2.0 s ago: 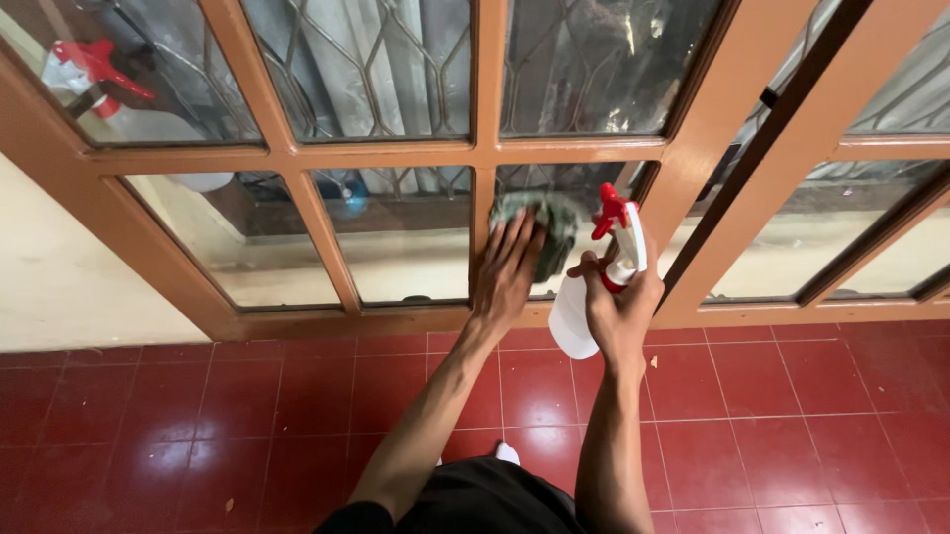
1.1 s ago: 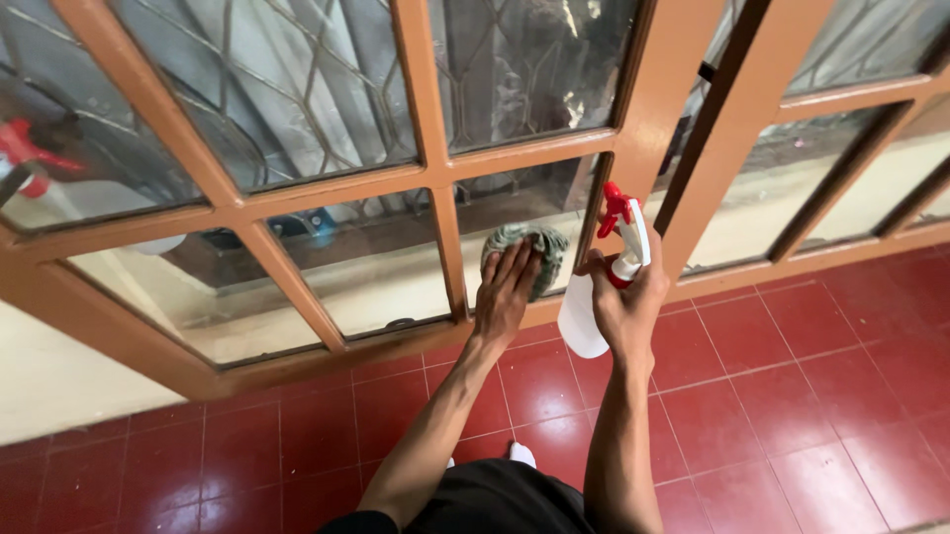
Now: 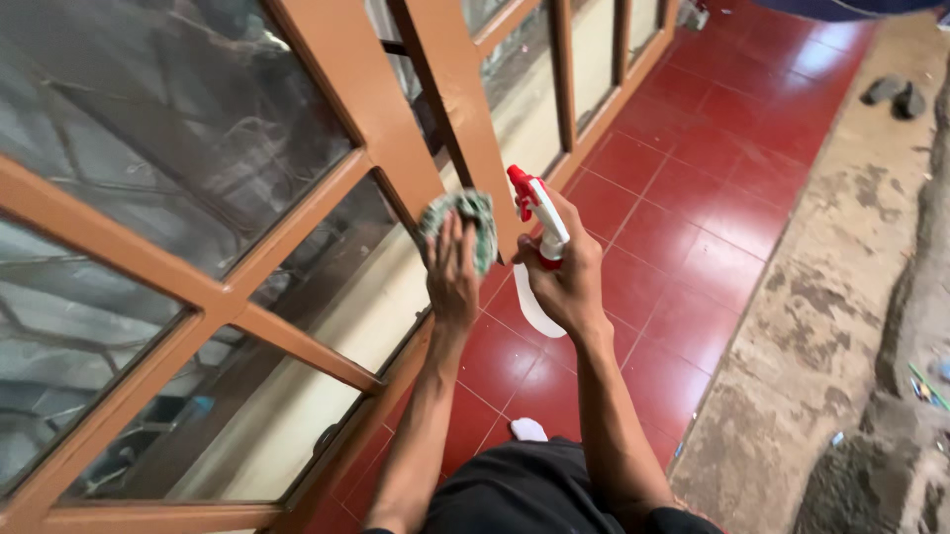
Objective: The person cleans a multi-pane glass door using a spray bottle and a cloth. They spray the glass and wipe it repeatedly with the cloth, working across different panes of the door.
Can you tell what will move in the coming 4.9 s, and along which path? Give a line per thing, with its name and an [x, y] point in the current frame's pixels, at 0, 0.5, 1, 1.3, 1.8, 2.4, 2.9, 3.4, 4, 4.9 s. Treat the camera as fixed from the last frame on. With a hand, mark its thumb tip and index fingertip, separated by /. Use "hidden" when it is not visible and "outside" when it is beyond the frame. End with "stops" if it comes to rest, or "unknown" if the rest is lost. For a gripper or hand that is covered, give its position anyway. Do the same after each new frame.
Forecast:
white spray bottle with red trigger: [543, 261] [542, 278] [529, 275] [506, 274] [445, 277] [413, 292] [425, 278] [437, 275] [441, 273] [380, 310]
green checkered cloth: [459, 231] [460, 250] [460, 261] [412, 205] [371, 241] [356, 292] [368, 287] [368, 300] [375, 308] [226, 385]
left hand: [482, 253]/[468, 219] [466, 263]/[472, 240] [469, 266]/[470, 240] [423, 234]/[421, 204] [391, 269]/[387, 235] [371, 305]/[367, 278] [376, 303]/[375, 280] [380, 311]/[376, 291] [384, 320]/[377, 298] [260, 384]/[235, 380]
right hand: [521, 241]/[533, 183] [524, 257]/[539, 200] [511, 256]/[516, 198] [489, 259]/[486, 200] [424, 268]/[409, 208] [393, 286]/[370, 231] [404, 272]/[382, 218] [416, 271]/[384, 220] [417, 269]/[388, 217] [356, 303]/[317, 256]

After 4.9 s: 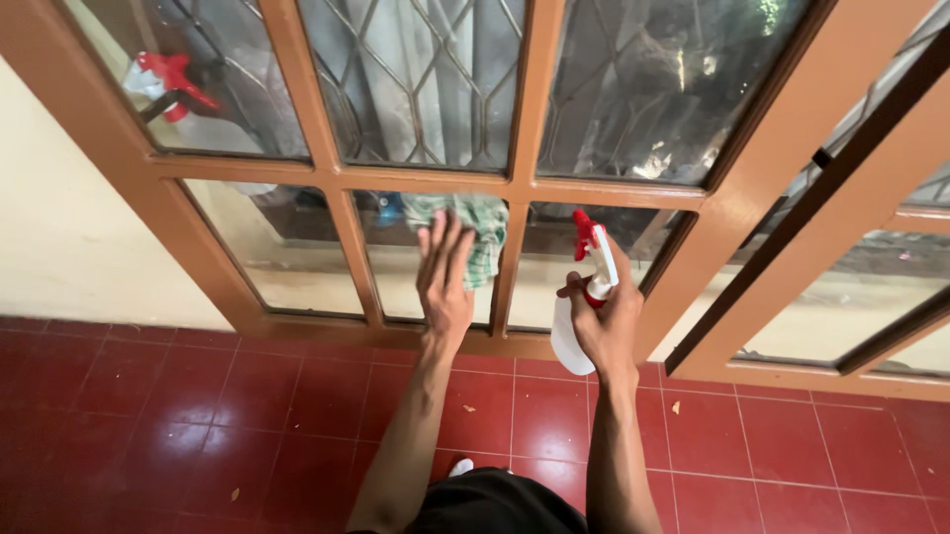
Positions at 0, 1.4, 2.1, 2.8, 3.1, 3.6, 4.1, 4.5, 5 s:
white spray bottle with red trigger: [583, 303] [552, 310] [452, 327] [431, 342] [422, 337] [431, 340] [487, 364] [544, 370] [587, 343]
green checkered cloth: [459, 234] [461, 245] [394, 247] [408, 290] [413, 251] [414, 292] [470, 289] [530, 303] [604, 279]
left hand: [470, 254]/[466, 238] [458, 270]/[466, 251] [390, 276]/[397, 247] [410, 302]/[415, 285] [399, 278]/[417, 251] [410, 309]/[416, 277] [489, 322]/[495, 266] [510, 294]/[514, 247] [580, 415]/[585, 291]
right hand: [576, 281]/[596, 231] [543, 292]/[562, 242] [446, 304]/[461, 256] [429, 319]/[449, 277] [418, 319]/[435, 270] [425, 310]/[453, 266] [488, 328]/[512, 295] [554, 332]/[583, 293] [589, 315]/[638, 286]

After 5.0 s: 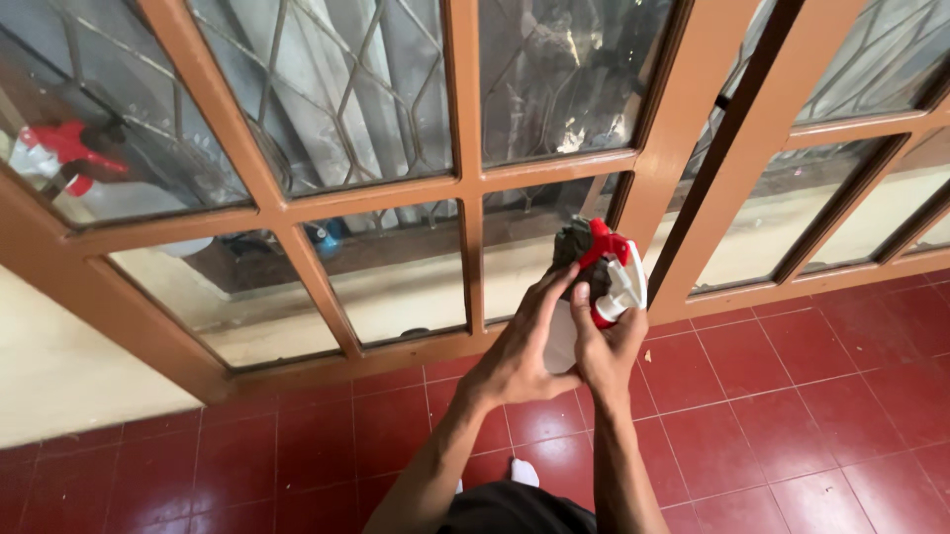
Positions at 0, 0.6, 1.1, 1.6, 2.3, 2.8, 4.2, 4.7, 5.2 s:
white spray bottle with red trigger: [582, 313] [574, 315] [550, 313] [546, 256] [518, 299] [521, 294] [461, 241] [397, 229] [349, 189]
green checkered cloth: [582, 252] [628, 274] [604, 283] [640, 255] [616, 238] [584, 262] [526, 36] [501, 57] [501, 63]
left hand: [590, 381]/[570, 266] [592, 340]/[557, 244] [569, 299]/[553, 250] [564, 226]/[563, 188] [535, 278]/[543, 227] [533, 282]/[556, 249] [463, 224]/[478, 156] [406, 200]/[421, 137] [350, 150]/[379, 72]
right hand: [577, 287]/[613, 251] [652, 291]/[622, 261] [582, 297]/[589, 277] [679, 278]/[701, 251] [644, 257]/[631, 239] [634, 273]/[612, 241] [516, 87]/outside [484, 68]/outside [478, 99]/[461, 11]

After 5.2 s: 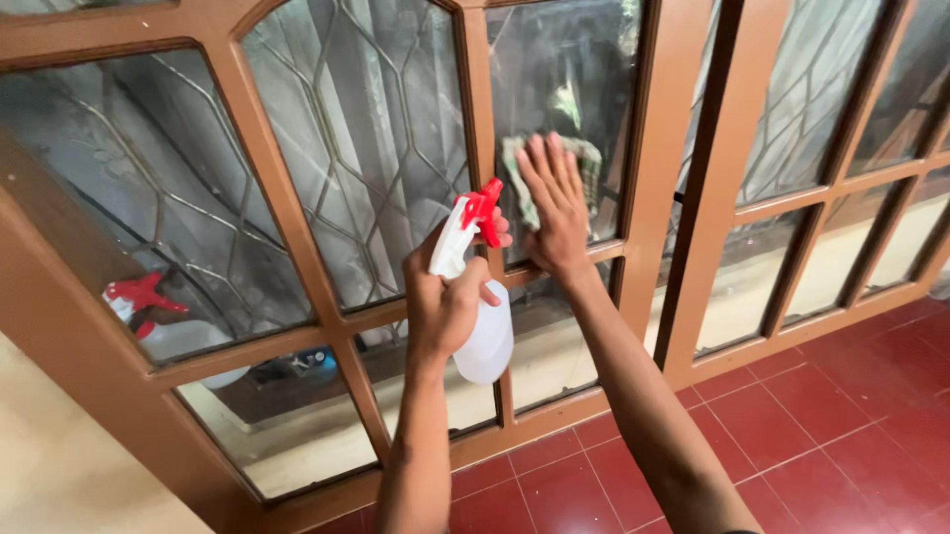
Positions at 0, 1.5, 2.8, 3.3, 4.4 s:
white spray bottle with red trigger: [478, 289] [509, 228] [518, 210] [516, 208] [525, 216]
green checkered cloth: [552, 181] [576, 116] [679, 79] [675, 61] [662, 95]
left hand: [476, 260]/[494, 202] [507, 179]/[514, 150] [519, 170]/[536, 136] [512, 179]/[529, 135] [520, 189]/[538, 147]
right hand: [533, 209]/[523, 152] [513, 161]/[541, 91] [617, 99]/[669, 40] [618, 89]/[663, 27] [608, 119]/[645, 62]

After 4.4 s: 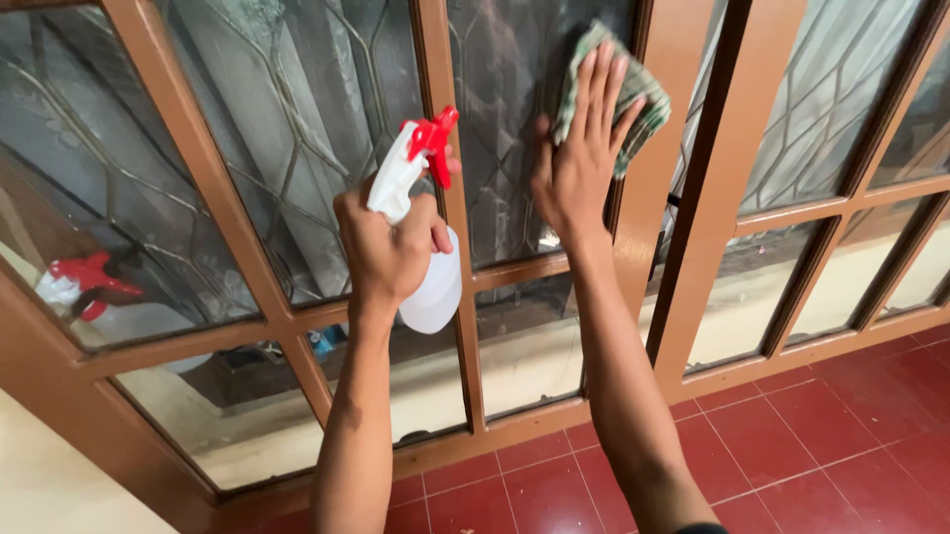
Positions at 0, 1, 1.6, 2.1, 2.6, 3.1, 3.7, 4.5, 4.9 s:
white spray bottle with red trigger: [423, 230] [412, 229] [407, 234] [399, 235] [405, 238] [401, 236] [405, 223] [415, 226] [423, 225]
green checkered cloth: [612, 98] [586, 127] [538, 67] [500, 38] [598, 53] [587, 60] [577, 91] [583, 150] [586, 175]
left hand: [418, 199]/[441, 152] [413, 202]/[437, 145] [403, 201]/[424, 146] [382, 199]/[389, 144] [389, 203]/[403, 149] [393, 203]/[404, 147] [398, 193]/[408, 133] [402, 193]/[422, 134] [415, 192]/[430, 133]
right hand: [554, 121]/[592, 60] [532, 168]/[552, 97] [499, 109]/[491, 32] [447, 75]/outside [542, 54]/outside [525, 102]/[545, 25] [526, 120]/[533, 60] [566, 197]/[576, 115] [572, 224]/[573, 148]

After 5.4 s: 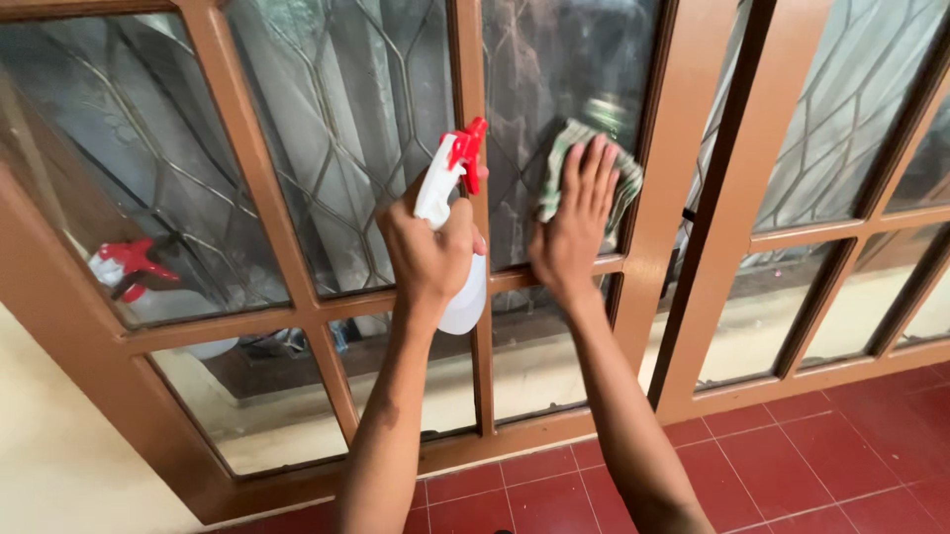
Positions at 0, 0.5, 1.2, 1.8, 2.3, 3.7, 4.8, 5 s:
white spray bottle with red trigger: [456, 234] [444, 232] [454, 230] [453, 227] [448, 223] [450, 233] [441, 343] [462, 363]
green checkered cloth: [591, 178] [533, 106] [607, 48] [546, 82] [535, 146] [572, 153] [554, 256] [615, 255]
left hand: [453, 201]/[470, 152] [438, 203]/[449, 145] [445, 199]/[465, 153] [449, 192]/[466, 154] [445, 189]/[458, 141] [443, 211]/[461, 161] [439, 322]/[457, 281] [465, 343]/[486, 304]
right hand: [551, 204]/[582, 143] [481, 158]/[500, 74] [591, 80]/[582, 5] [539, 117]/[508, 54] [498, 191]/[497, 124] [532, 180]/[543, 120] [538, 276]/[528, 236] [587, 273]/[589, 235]

